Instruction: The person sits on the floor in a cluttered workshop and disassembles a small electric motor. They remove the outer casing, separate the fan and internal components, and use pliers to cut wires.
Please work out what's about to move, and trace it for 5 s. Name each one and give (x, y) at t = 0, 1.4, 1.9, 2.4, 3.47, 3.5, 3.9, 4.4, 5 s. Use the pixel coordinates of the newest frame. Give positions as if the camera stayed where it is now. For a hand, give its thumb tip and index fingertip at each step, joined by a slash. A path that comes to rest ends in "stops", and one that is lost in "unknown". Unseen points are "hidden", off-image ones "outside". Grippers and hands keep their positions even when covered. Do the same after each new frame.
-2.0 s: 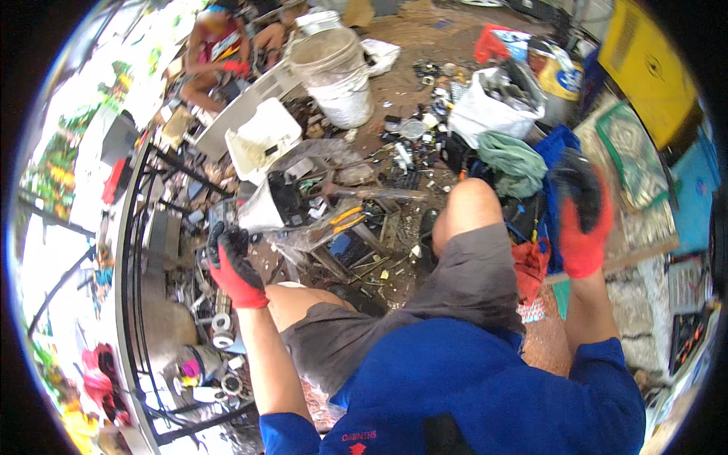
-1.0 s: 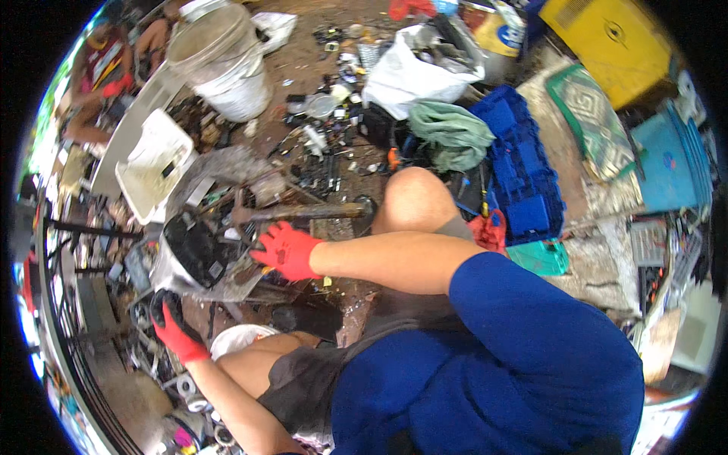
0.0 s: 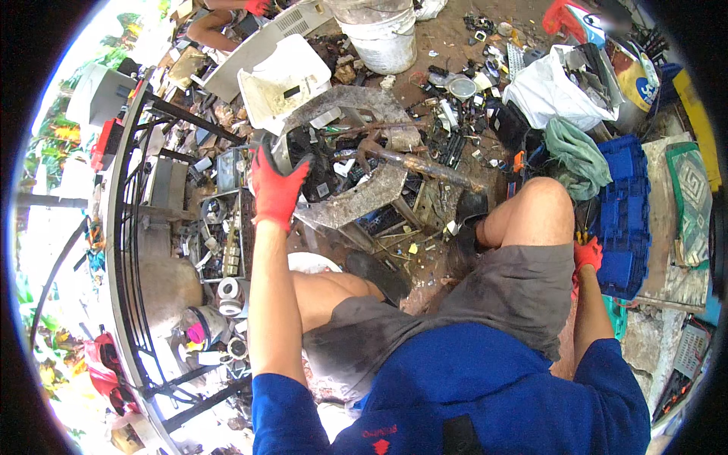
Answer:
silver blender motor base with black vented bottom: (300, 166) (292, 180) (283, 191) (282, 191) (298, 181) (293, 187) (300, 186) (312, 180) (358, 178)
rusty claw hammer: (415, 165) (399, 155) (402, 154) (400, 154) (391, 168) stops
left hand: (307, 163)/(262, 143) (274, 181)/(260, 159) (257, 198)/(246, 176) (254, 197)/(248, 181) (257, 170)/(267, 162) (255, 175)/(261, 167) (273, 177)/(262, 161) (259, 180)/(276, 177) (349, 223)/(299, 190)
right hand: (574, 243)/(594, 239) (423, 199)/(420, 166) (424, 199)/(421, 168) (423, 200)/(420, 167) (394, 204)/(389, 163) (386, 206)/(381, 164) (276, 183)/(286, 139) (319, 201)/(313, 161) (397, 204)/(399, 154)

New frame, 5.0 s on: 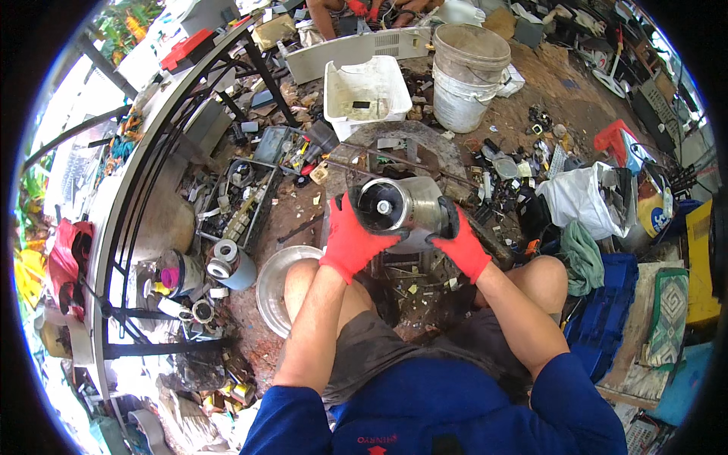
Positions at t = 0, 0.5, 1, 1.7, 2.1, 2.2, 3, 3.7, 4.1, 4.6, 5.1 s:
silver blender motor base with black vented bottom: (404, 207) (406, 212) (413, 206) (360, 186) (389, 186) (391, 188) (398, 188) (398, 185) (379, 190) (392, 193) (381, 191)
rusty claw hammer: (482, 235) (482, 235) (482, 235) (447, 199) (473, 175) (463, 184) (455, 202) (472, 197) (442, 221) (447, 196) (472, 211)
left hand: (395, 239)/(366, 191) (392, 227)/(370, 184) (405, 224)/(386, 164) (327, 178)/(313, 168) (354, 194)/(342, 172) (363, 199)/(347, 174) (383, 227)/(361, 173) (390, 223)/(360, 172) (367, 224)/(352, 166) (384, 227)/(365, 172) (393, 168)/(365, 136)
right hand: (431, 241)/(448, 201) (431, 245)/(445, 204) (431, 241)/(441, 202) (453, 231)/(466, 218) (467, 208)/(473, 195) (458, 218)/(468, 206) (458, 249)/(472, 224) (468, 246)/(487, 225) (434, 247)/(432, 249) (434, 231)/(430, 222) (454, 243)/(462, 227)

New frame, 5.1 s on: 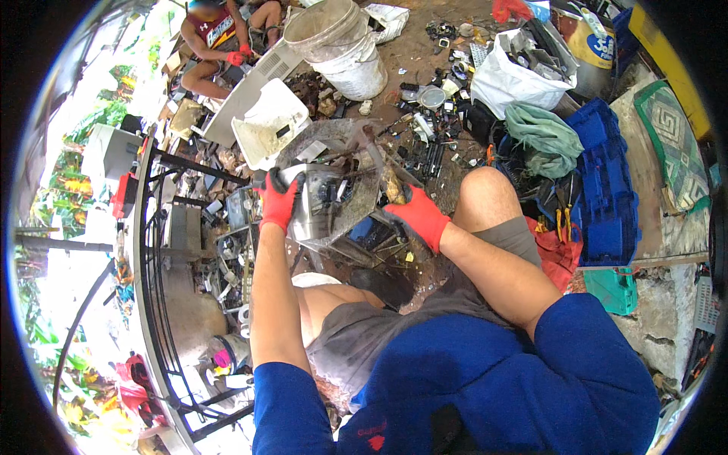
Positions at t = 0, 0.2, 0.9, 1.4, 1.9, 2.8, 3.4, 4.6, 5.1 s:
silver blender motor base with black vented bottom: (311, 202) (305, 204) (301, 204) (304, 177) (303, 179) (289, 199) (308, 201) (308, 201) (316, 191)
rusty claw hammer: (383, 171) (380, 176) (353, 205) (363, 182) (356, 176) (374, 182) (403, 142) (360, 201) (331, 99)
left hand: (303, 180)/(272, 169) (290, 177)/(260, 172) (253, 192)/(270, 177) (275, 193)/(273, 186) (268, 193)/(262, 183) (275, 215)/(260, 216) (294, 202)/(270, 204) (295, 224)/(289, 230) (346, 224)/(313, 224)
right hand: (385, 209)/(393, 187) (390, 217)/(401, 189) (357, 232)/(364, 223) (369, 213)/(376, 198) (363, 210)/(370, 191) (372, 217)/(379, 198) (409, 164)/(410, 154) (381, 223)/(393, 188) (352, 175)/(353, 132)

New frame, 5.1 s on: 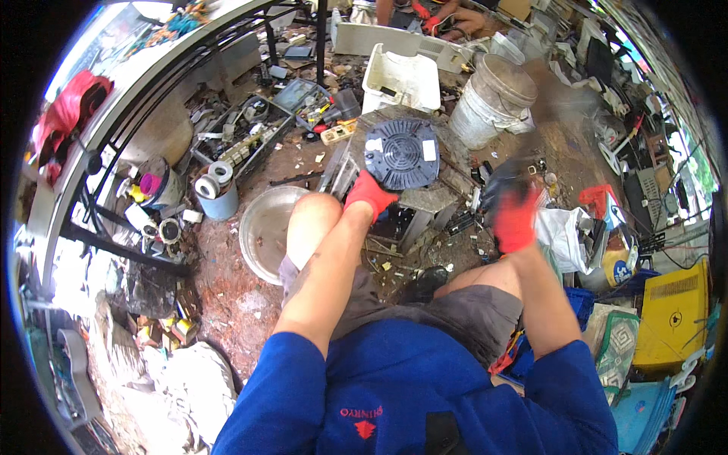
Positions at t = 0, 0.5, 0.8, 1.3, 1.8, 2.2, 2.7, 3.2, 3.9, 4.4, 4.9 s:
silver blender motor base with black vented bottom: (402, 155) (386, 148) (397, 155) (393, 146) (382, 145) (387, 152) (396, 149) (400, 147) (385, 157) (386, 151) (397, 156)
rusty claw hammer: (531, 142) (463, 168) (441, 199) (522, 183) (562, 151) (450, 138) (449, 107) (426, 126) (360, 105) (370, 142) (460, 210)
left hand: (397, 197)/(366, 171) (385, 191)/(347, 156) (392, 195)/(357, 158) (394, 188)/(354, 153) (384, 188)/(344, 156) (386, 194)/(350, 157) (389, 190)/(358, 157) (392, 188)/(361, 154) (390, 192)/(356, 161) (391, 194)/(358, 161) (405, 131)/(422, 106)
right hand: (492, 183)/(509, 164) (470, 196)/(462, 193) (449, 225)/(460, 217) (481, 217)/(492, 198) (508, 195)/(507, 171) (460, 191)/(475, 172) (457, 134)/(462, 132) (441, 153)/(453, 148) (382, 136)/(401, 126) (400, 177)/(417, 165) (453, 229)/(450, 233)

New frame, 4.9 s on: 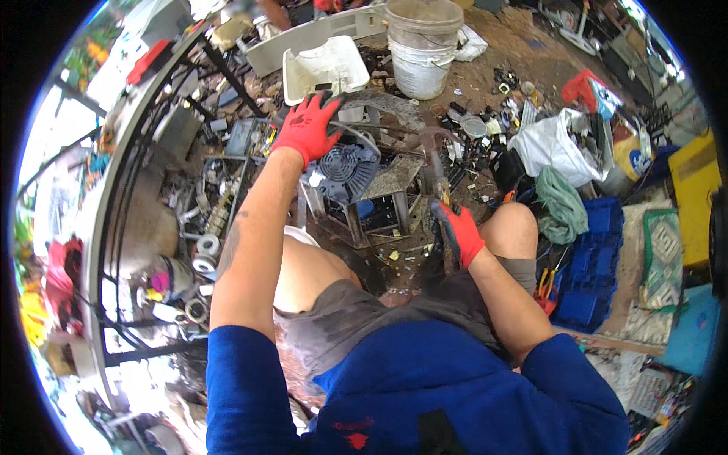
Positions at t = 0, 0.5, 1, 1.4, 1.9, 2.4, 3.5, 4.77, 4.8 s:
silver blender motor base with black vented bottom: (339, 163) (339, 168) (354, 155) (348, 148) (348, 147) (360, 153) (351, 163) (373, 170) (369, 171)
rusty claw hammer: (438, 179) (418, 179) (416, 180) (460, 145) (395, 197) (407, 201) (498, 155) (432, 200) (436, 201)
left hand: (334, 134)/(337, 100) (325, 148)/(343, 126) (336, 143)/(326, 126) (325, 122)/(323, 111) (322, 120)/(321, 115) (337, 133)/(321, 124) (327, 156)/(317, 141) (382, 135)/(369, 122) (380, 134)/(369, 121)
right hand: (437, 203)/(439, 206) (422, 210)/(430, 205) (426, 210)/(436, 207) (459, 189)/(466, 177) (401, 220)/(406, 221) (415, 228)/(423, 230) (494, 191)/(495, 184) (444, 213)/(455, 207) (439, 215)/(452, 211)

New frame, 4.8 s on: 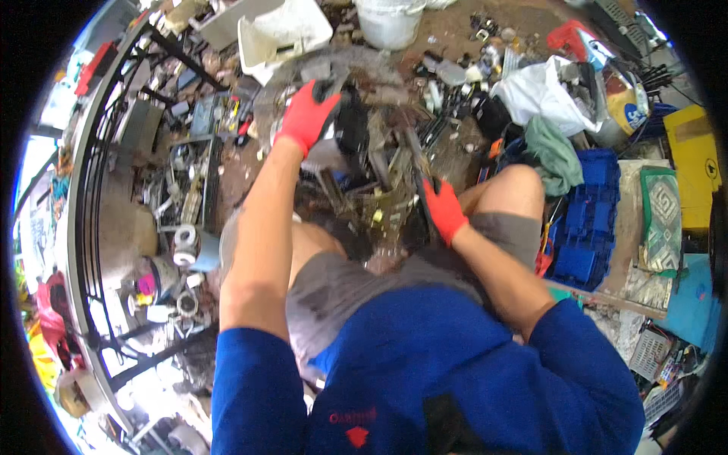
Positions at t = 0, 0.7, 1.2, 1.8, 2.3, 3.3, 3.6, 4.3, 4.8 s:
silver blender motor base with black vented bottom: (339, 132) (337, 129) (336, 122) (342, 124) (352, 123) (365, 118) (368, 116) (356, 115) (346, 103)
rusty claw hammer: (417, 157) (397, 161) (395, 165) (411, 153) (487, 100) (430, 136) (464, 94) (425, 126) (409, 150)
left hand: (347, 90)/(333, 77) (338, 152)/(306, 111) (321, 136)/(292, 103) (339, 102)/(330, 82) (348, 81)/(336, 76) (363, 86)/(345, 71) (352, 94)/(366, 74) (346, 77)/(343, 71) (360, 126)/(306, 114)
right hand: (422, 172)/(436, 166) (407, 186)/(422, 179) (407, 188)/(421, 184) (422, 189)/(439, 179) (455, 159)/(471, 138) (435, 162)/(452, 155) (465, 136)/(479, 118) (432, 163)/(447, 154) (414, 174)/(432, 172)

